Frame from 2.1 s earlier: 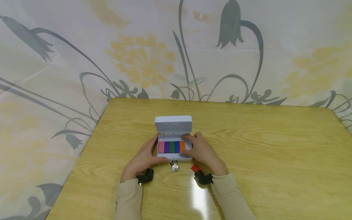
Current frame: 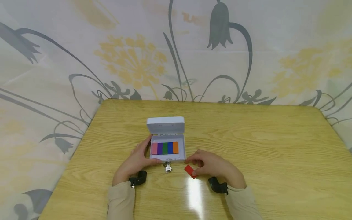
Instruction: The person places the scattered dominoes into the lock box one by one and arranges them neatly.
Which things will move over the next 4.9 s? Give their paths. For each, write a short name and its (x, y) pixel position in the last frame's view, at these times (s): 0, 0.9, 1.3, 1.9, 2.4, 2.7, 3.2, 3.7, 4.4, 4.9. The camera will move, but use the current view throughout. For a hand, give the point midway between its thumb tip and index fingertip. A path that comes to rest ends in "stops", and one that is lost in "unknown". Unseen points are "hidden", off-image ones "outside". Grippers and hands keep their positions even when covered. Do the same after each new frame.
red domino: (191, 172) (191, 168) (191, 167) (192, 162) (192, 162) (191, 158) (191, 149) (187, 148) (182, 147) (181, 147)
right hand: (190, 168) (190, 168) (191, 168) (192, 162) (192, 162) (192, 158) (191, 150) (187, 149) (183, 148) (181, 147)

